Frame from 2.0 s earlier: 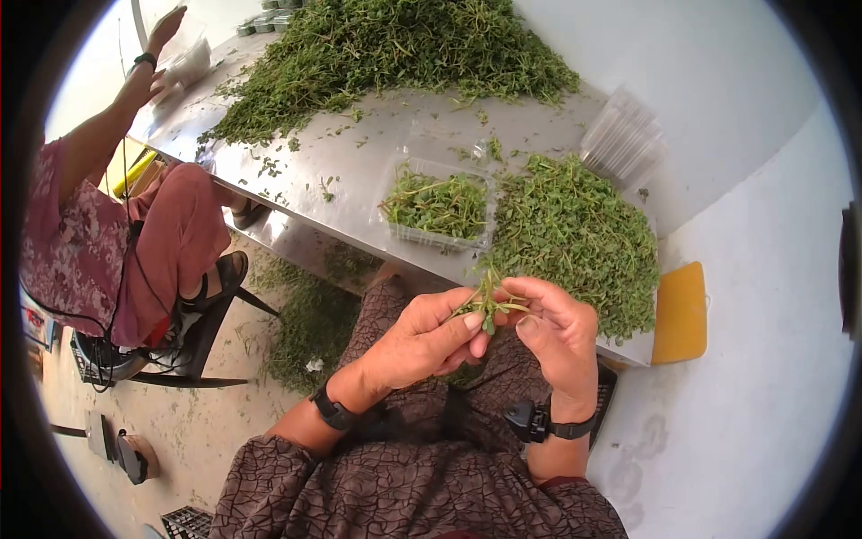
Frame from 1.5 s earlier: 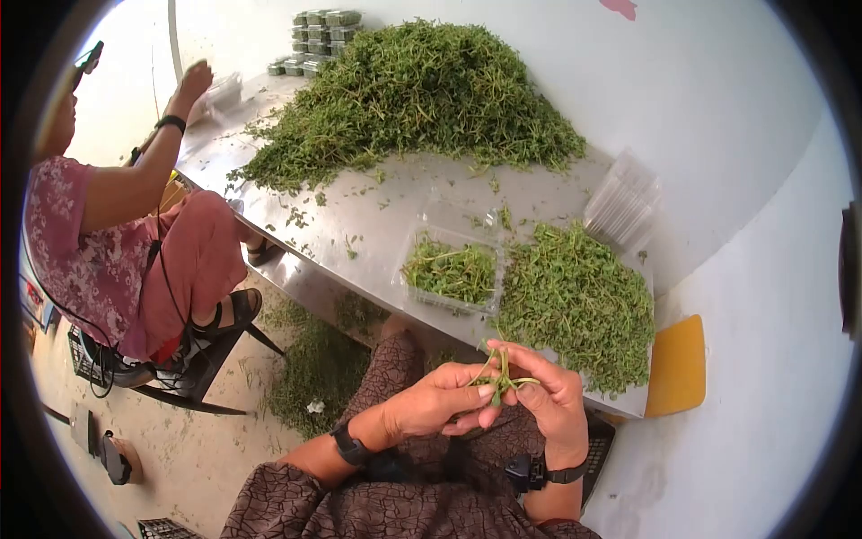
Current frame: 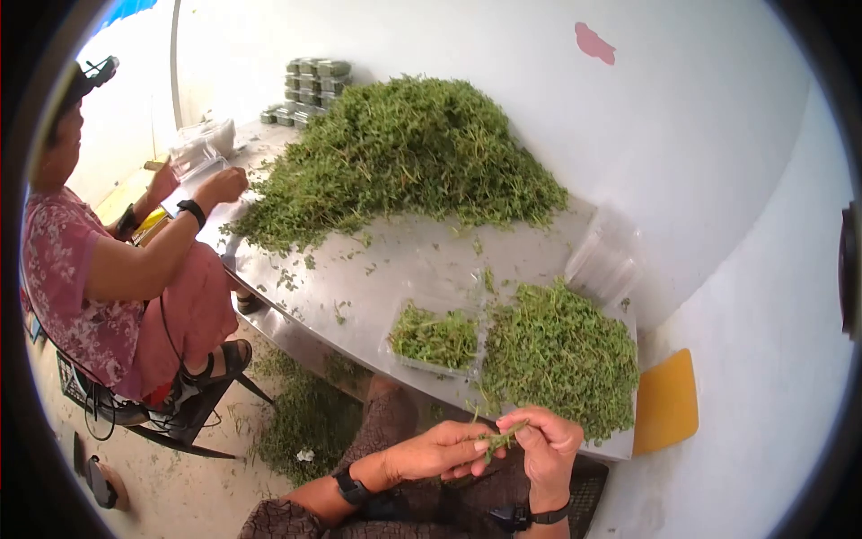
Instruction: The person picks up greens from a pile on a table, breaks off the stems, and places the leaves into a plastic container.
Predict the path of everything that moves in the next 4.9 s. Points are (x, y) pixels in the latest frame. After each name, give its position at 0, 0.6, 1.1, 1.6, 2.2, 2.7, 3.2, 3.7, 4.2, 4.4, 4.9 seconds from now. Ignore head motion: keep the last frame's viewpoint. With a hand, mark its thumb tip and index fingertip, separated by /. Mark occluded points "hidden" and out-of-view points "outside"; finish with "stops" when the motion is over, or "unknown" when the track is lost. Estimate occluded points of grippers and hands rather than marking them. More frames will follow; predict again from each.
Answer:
branched sprig of greens: (498, 439) (490, 429) (486, 434) (485, 428) (481, 421) (480, 423) (484, 429) (468, 415) (467, 405) (466, 405) (465, 427)
left hand: (488, 443)/(504, 455) (482, 433)/(497, 446) (477, 439)/(479, 451) (475, 437)/(472, 444) (476, 431)/(464, 435) (471, 432)/(472, 428) (473, 437)/(477, 430) (465, 419)/(476, 430) (459, 404)/(480, 412) (461, 409)/(481, 410) (463, 423)/(470, 437)
right hand: (519, 425)/(510, 418) (511, 435)/(511, 417) (503, 434)/(511, 411) (507, 432)/(512, 421) (496, 438)/(495, 424) (495, 438)/(494, 432) (490, 441)/(496, 445) (515, 424)/(500, 424) (475, 433)/(466, 421) (470, 432)/(466, 417) (488, 425)/(486, 408)

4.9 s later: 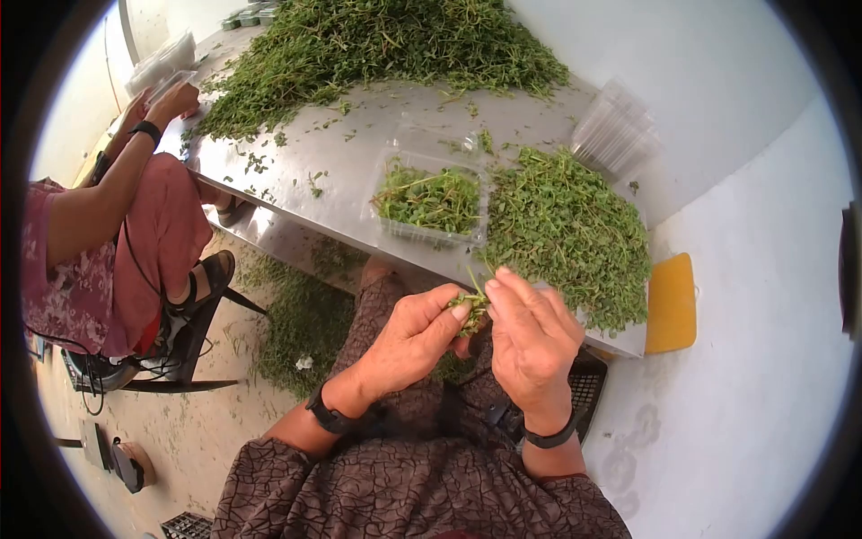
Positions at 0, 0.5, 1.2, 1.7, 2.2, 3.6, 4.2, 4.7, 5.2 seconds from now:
branched sprig of greens: (471, 307) (467, 342) (498, 360) (479, 318) (423, 234) hidden hidden hidden hidden
left hand: (469, 302)/(478, 321) (463, 339)/(472, 359) (500, 363)/(500, 370) (468, 305)/(491, 318) (421, 229)/(433, 245) (427, 235)/(427, 207) (382, 214)/(381, 181) (367, 196)/(373, 166) (360, 175)/(368, 149)
right hand: (498, 305)/(497, 281) (488, 349)/(485, 339) (530, 327)/(515, 327) (495, 329)/(483, 315) (514, 317)/(496, 303) (494, 303)/(479, 301) (463, 197)/(471, 159) (443, 199)/(419, 169) (474, 199)/(462, 172)

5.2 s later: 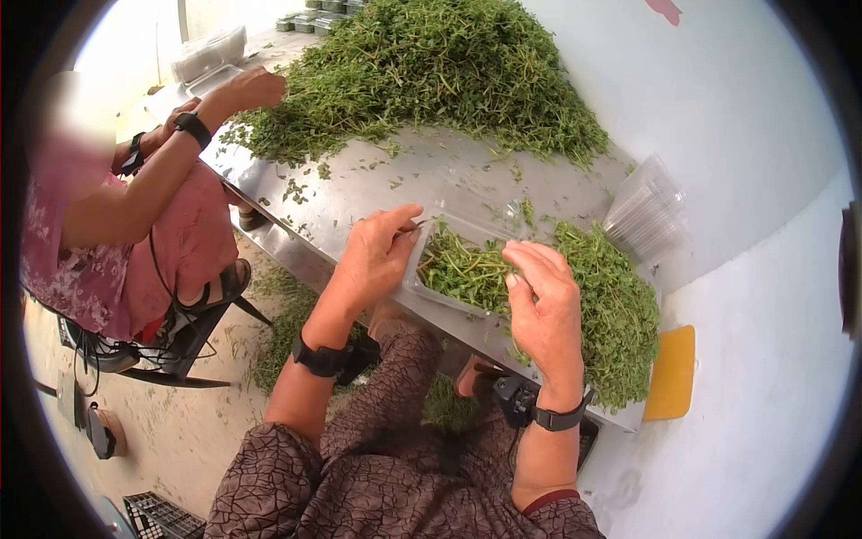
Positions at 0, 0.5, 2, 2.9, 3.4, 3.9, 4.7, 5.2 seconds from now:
small green stem: (422, 224) (465, 311) (486, 393) (488, 355) hidden hidden hidden hidden
handful of leafy greens: hidden hidden hidden hidden hidden (602, 256) (624, 263) (619, 270)
left hand: (405, 231)/(417, 206) (427, 308)/(455, 291) (472, 401)/(470, 404) (473, 346)/(482, 345) (465, 282)/(478, 254) (488, 300)/(480, 279) (489, 305)/(480, 279) (457, 305)/(464, 274)
right hand: (514, 280)/(509, 252) (533, 334)/(550, 299) (498, 392)/(496, 390) (493, 361)/(488, 344) (622, 318)/(623, 306) (583, 279)/(601, 275) (637, 273)/(632, 279) (633, 279)/(626, 276)

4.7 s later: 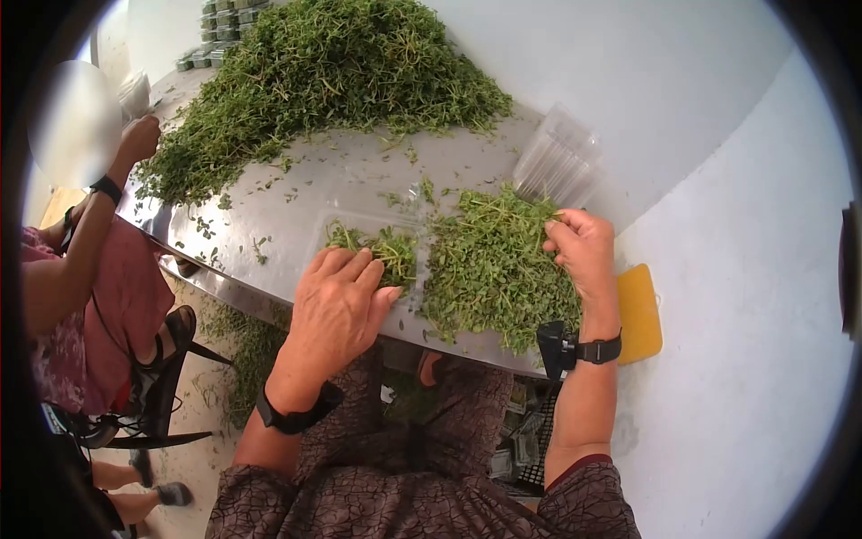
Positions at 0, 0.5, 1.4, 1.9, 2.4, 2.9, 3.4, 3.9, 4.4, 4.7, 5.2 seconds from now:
clear plastic clamshell container: (377, 252) (377, 252) (377, 252) (375, 259) (359, 273) stops
handful of leafy greens: (531, 216) (523, 225) (361, 250) hidden hidden hidden hidden hidden hidden hidden hidden
left hand: (389, 291)/(377, 268) (356, 299)/(351, 267) (310, 306)/(315, 278) (357, 311)/(351, 279) (326, 306)/(340, 291) (355, 324)/(343, 301) (364, 329)/(351, 287) (357, 329)/(338, 300) (285, 304)/(284, 279) (301, 313)/(299, 291) (293, 314)/(293, 293)
right hand: (548, 223)/(545, 230) (542, 229)/(534, 229) (417, 261)/(415, 238) (402, 313)/(395, 290) (415, 311)/(399, 298) (416, 309)/(401, 296) (396, 304)/(388, 263) (378, 299)/(382, 265) (381, 310)/(381, 265) (361, 327)/(358, 283) (369, 325)/(369, 279)

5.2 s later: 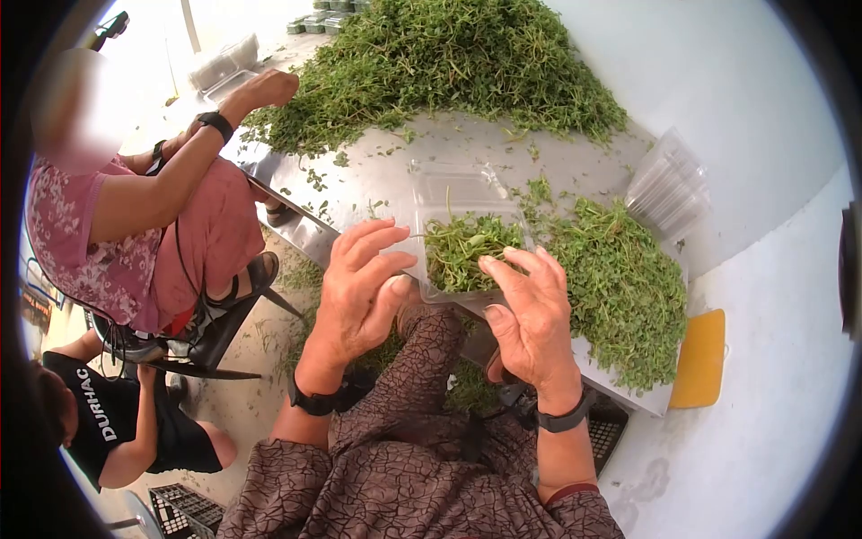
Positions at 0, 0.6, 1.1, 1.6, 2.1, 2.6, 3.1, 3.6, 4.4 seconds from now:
left hand: (409, 278)/(408, 259) (435, 283)/(439, 260) (465, 297)/(455, 272) (455, 292)/(446, 265) (455, 291)/(444, 272) (473, 299)/(467, 264) (454, 295)/(448, 268) (470, 310)/(469, 267) (419, 215)/(423, 185)
right hand: (481, 306)/(490, 261) (467, 310)/(473, 267) (483, 304)/(493, 259) (520, 295)/(528, 245) (495, 286)/(507, 246) (507, 283)/(512, 229) (502, 270)/(512, 232) (494, 299)/(500, 248) (539, 310)/(545, 275)

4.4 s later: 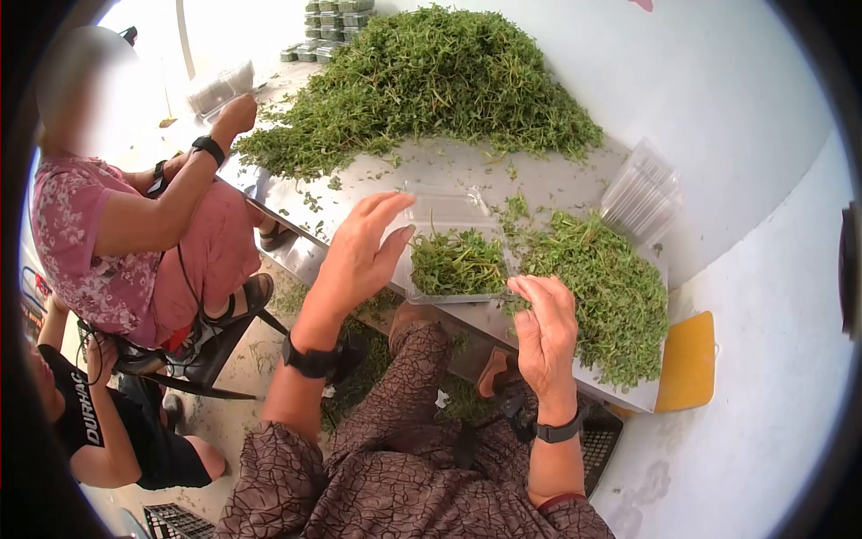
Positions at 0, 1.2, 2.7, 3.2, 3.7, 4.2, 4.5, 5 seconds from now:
thin leafy sprig: (432, 224) (442, 217) (500, 362) (510, 392) (513, 413) hidden hidden hidden
left hand: (406, 230)/(410, 203) (435, 207)/(431, 204) (474, 363)/(484, 360) (482, 383)/(486, 383) (514, 398)/(521, 398) (462, 255)/(468, 231) (394, 236)/(400, 216) (398, 249)/(399, 240)
right hand: (516, 309)/(521, 279) (512, 326)/(511, 311) (514, 352)/(515, 333) (519, 376)/(512, 369) (518, 378)/(514, 370) (528, 369)/(512, 360) (532, 363)/(517, 357) (515, 359)/(505, 355)

